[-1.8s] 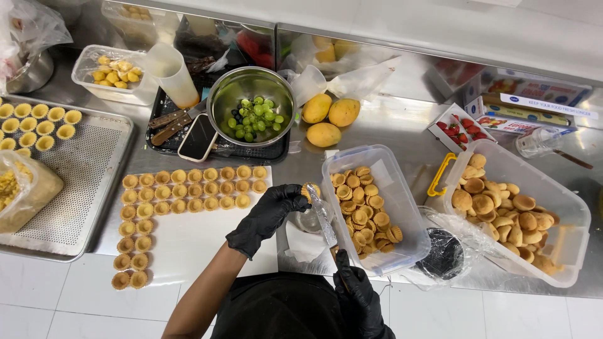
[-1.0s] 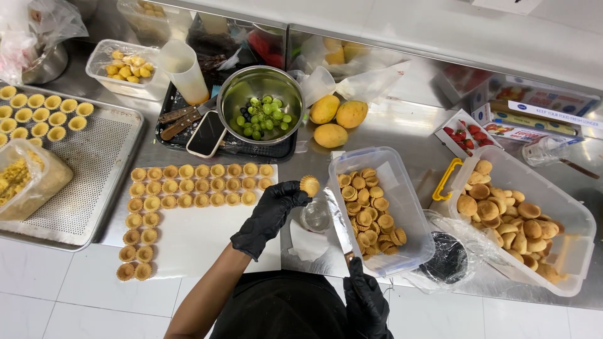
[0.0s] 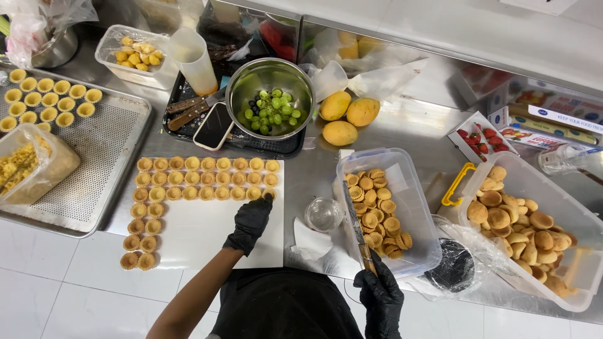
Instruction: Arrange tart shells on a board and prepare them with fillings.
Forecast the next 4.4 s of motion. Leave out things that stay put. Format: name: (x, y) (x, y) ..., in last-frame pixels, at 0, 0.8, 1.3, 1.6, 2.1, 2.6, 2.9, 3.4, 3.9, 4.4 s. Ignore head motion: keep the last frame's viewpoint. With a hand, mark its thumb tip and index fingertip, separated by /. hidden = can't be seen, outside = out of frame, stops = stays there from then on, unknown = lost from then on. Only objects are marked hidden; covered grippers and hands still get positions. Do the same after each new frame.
metal spatula with wooden handle: (358, 233) (338, 254) hidden hidden hidden (335, 227) (341, 225) (356, 237) (349, 249) (353, 244)
small baked tart shell: hidden hidden hidden hidden hidden (373, 182) (308, 195) (310, 202) (323, 214) (321, 205)
left hand: (266, 209)/(267, 198) (382, 210)/(380, 208) (377, 188)/(370, 188) (371, 197)/(367, 191) (380, 208)/(374, 205) (365, 191)/(367, 184) (301, 201)/(305, 198) (303, 208)/(307, 206) (315, 216)/(320, 216) (313, 213)/(317, 212)
right hand: (366, 276)/(373, 258) (352, 291)/(352, 272) unknown

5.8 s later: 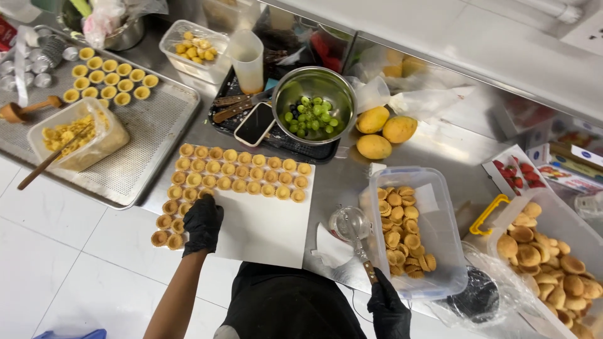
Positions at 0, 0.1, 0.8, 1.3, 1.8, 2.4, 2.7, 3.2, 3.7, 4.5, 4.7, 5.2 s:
metal spatula with wooden handle: (359, 247) (355, 250) (355, 262) (354, 261) (356, 261) (367, 253) (386, 251) (374, 245) (368, 248) (363, 242) (359, 245) (363, 255)
small baked tart shell: hidden hidden hidden hidden hidden (387, 174) (357, 197) (359, 194) (351, 220) (220, 197) stops
left hand: (217, 204)/(211, 203) (230, 199)/(221, 195) (398, 236)/(400, 233) (412, 244)/(416, 238) (404, 230)/(405, 228) (382, 184)/(384, 176) (344, 197)/(348, 196) (348, 196)/(351, 197) (339, 227)/(342, 218) (226, 207)/(221, 197) (239, 196)/(238, 185) (412, 202)/(413, 201)
right hand: (373, 287)/(374, 274) (369, 290)/(372, 274) (367, 301)/(372, 282) (366, 301)/(372, 279) (367, 303)/(374, 279) (380, 293)/(381, 278) (390, 292)/(399, 271) (377, 301)/(383, 278) (368, 291)/(379, 273) (366, 286)/(374, 268) (364, 289)/(374, 266) (371, 304)/(378, 278)

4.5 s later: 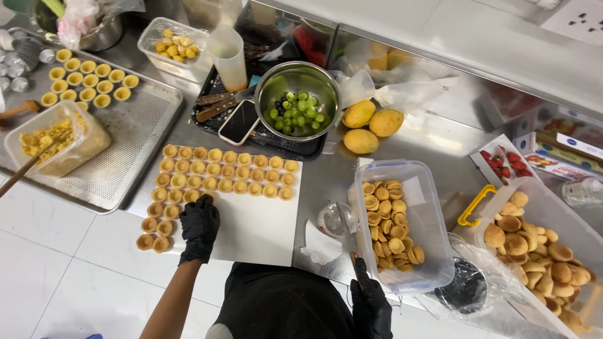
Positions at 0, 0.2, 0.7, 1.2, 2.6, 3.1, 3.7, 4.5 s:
metal spatula with wooden handle: (350, 241) (345, 244) (351, 253) (349, 255) (361, 246) (349, 254) (352, 254) (342, 247)
small baked tart shell: hidden hidden hidden hidden (316, 208) (336, 221) (350, 223) (191, 214)
left hand: (214, 208)/(208, 198) (226, 196)/(225, 186) (401, 199)/(402, 198) (395, 214)/(403, 207) (308, 208)/(313, 209) (332, 221)/(334, 224) (338, 228)/(342, 227) (195, 221)/(189, 231)
right hand: (353, 285)/(360, 266) (351, 288)/(360, 264) (359, 302)/(365, 277) (369, 300)/(360, 291) (378, 284)/(380, 268) (352, 313)/(361, 283) (353, 301)/(359, 276) (349, 290)/(354, 266)

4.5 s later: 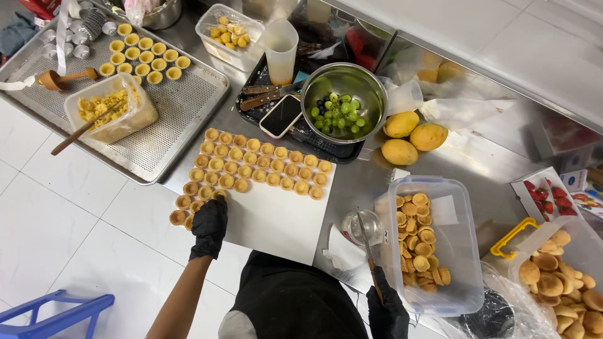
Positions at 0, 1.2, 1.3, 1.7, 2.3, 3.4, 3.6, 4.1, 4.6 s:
metal spatula with wooden handle: (367, 250) (378, 270) (378, 272) (378, 258) (382, 241) (386, 261) (377, 262) (383, 255) (374, 255)
small baked tart shell: hidden hidden hidden (462, 243) (349, 193) (362, 224) (374, 222) (261, 200) (232, 199)
left hand: (223, 203)/(217, 211) (434, 259)/(436, 257) (433, 261)/(437, 256) (466, 243)/(474, 235) (345, 197)/(350, 196) (355, 228)/(359, 226) (365, 234)/(370, 227) (259, 219)/(261, 206) (235, 215)/(233, 204)
right hand: (370, 293)/(379, 270) (383, 300)/(385, 282) (388, 299)/(383, 282) (381, 290)/(386, 270) (390, 264)/(390, 254) (396, 309)/(397, 300) (389, 307)/(391, 297) (394, 301)/(399, 290) (387, 298)/(393, 287)

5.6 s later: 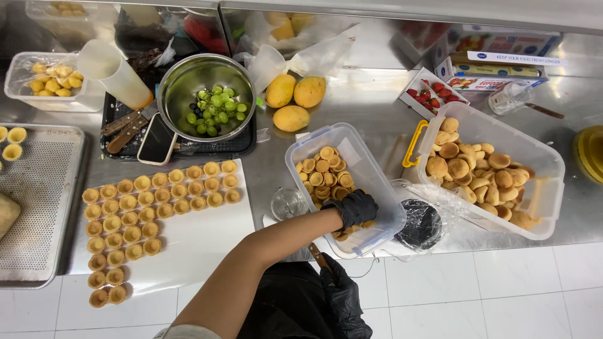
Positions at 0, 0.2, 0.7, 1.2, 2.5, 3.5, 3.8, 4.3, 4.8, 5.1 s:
metal spatula with wooden handle: (314, 249) (312, 246) (288, 221) (291, 208) (304, 229) (296, 224) (296, 230) (305, 240) (304, 235) (295, 229)
small baked tart shell: hidden hidden (282, 162) (249, 191) (280, 207) (128, 269) stops
left hand: (365, 214)/(365, 211) (360, 205)/(359, 201) (269, 172)/(276, 165) (231, 198)/(240, 193) (263, 221)/(264, 214) (127, 278)/(125, 281) (156, 257)/(143, 257) (351, 195)/(352, 193) (345, 188)/(355, 181) (299, 171)/(313, 168)
right hand: (324, 273)/(326, 257) (324, 271)/(327, 254) (305, 244)/(306, 231) (308, 226)/(308, 215) (328, 261)/(328, 251) (324, 256)/(323, 243) (319, 261)/(320, 247) (328, 273)/(327, 260) (328, 269)/(327, 256) (312, 258)/(314, 242)

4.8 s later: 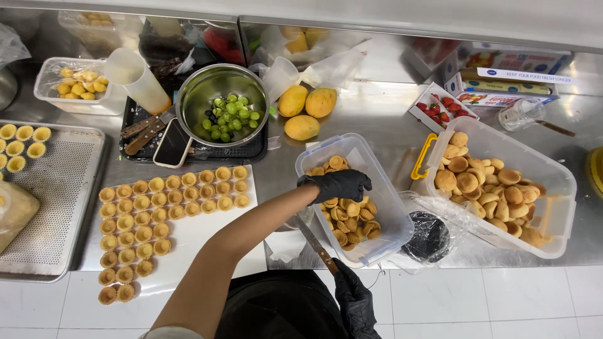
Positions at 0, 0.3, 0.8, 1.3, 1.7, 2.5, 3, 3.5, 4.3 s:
metal spatula with wooden handle: (314, 242) (304, 236) (294, 218) (328, 232) (314, 241) (314, 235) (304, 234) (301, 236) (297, 239)
small baked tart shell: hidden (326, 187) (254, 211) (272, 212) (277, 211) (271, 218) (148, 269) (152, 268) (155, 268)
left hand: (355, 197)/(366, 190) (311, 178)/(324, 176) (242, 208)/(254, 209) (265, 217)/(272, 215) (273, 217)/(277, 214) (268, 231)/(269, 223) (155, 275)/(154, 289) (170, 276)/(154, 266) (341, 166)/(338, 164)
right hand: (336, 278)/(335, 264) (321, 265)/(323, 250) (311, 230)/(309, 221) (367, 262)/(364, 252) (349, 271)/(343, 264) (340, 269)/(341, 257) (332, 260)/(331, 248) (321, 267)/(321, 250) (299, 269)/(303, 249)

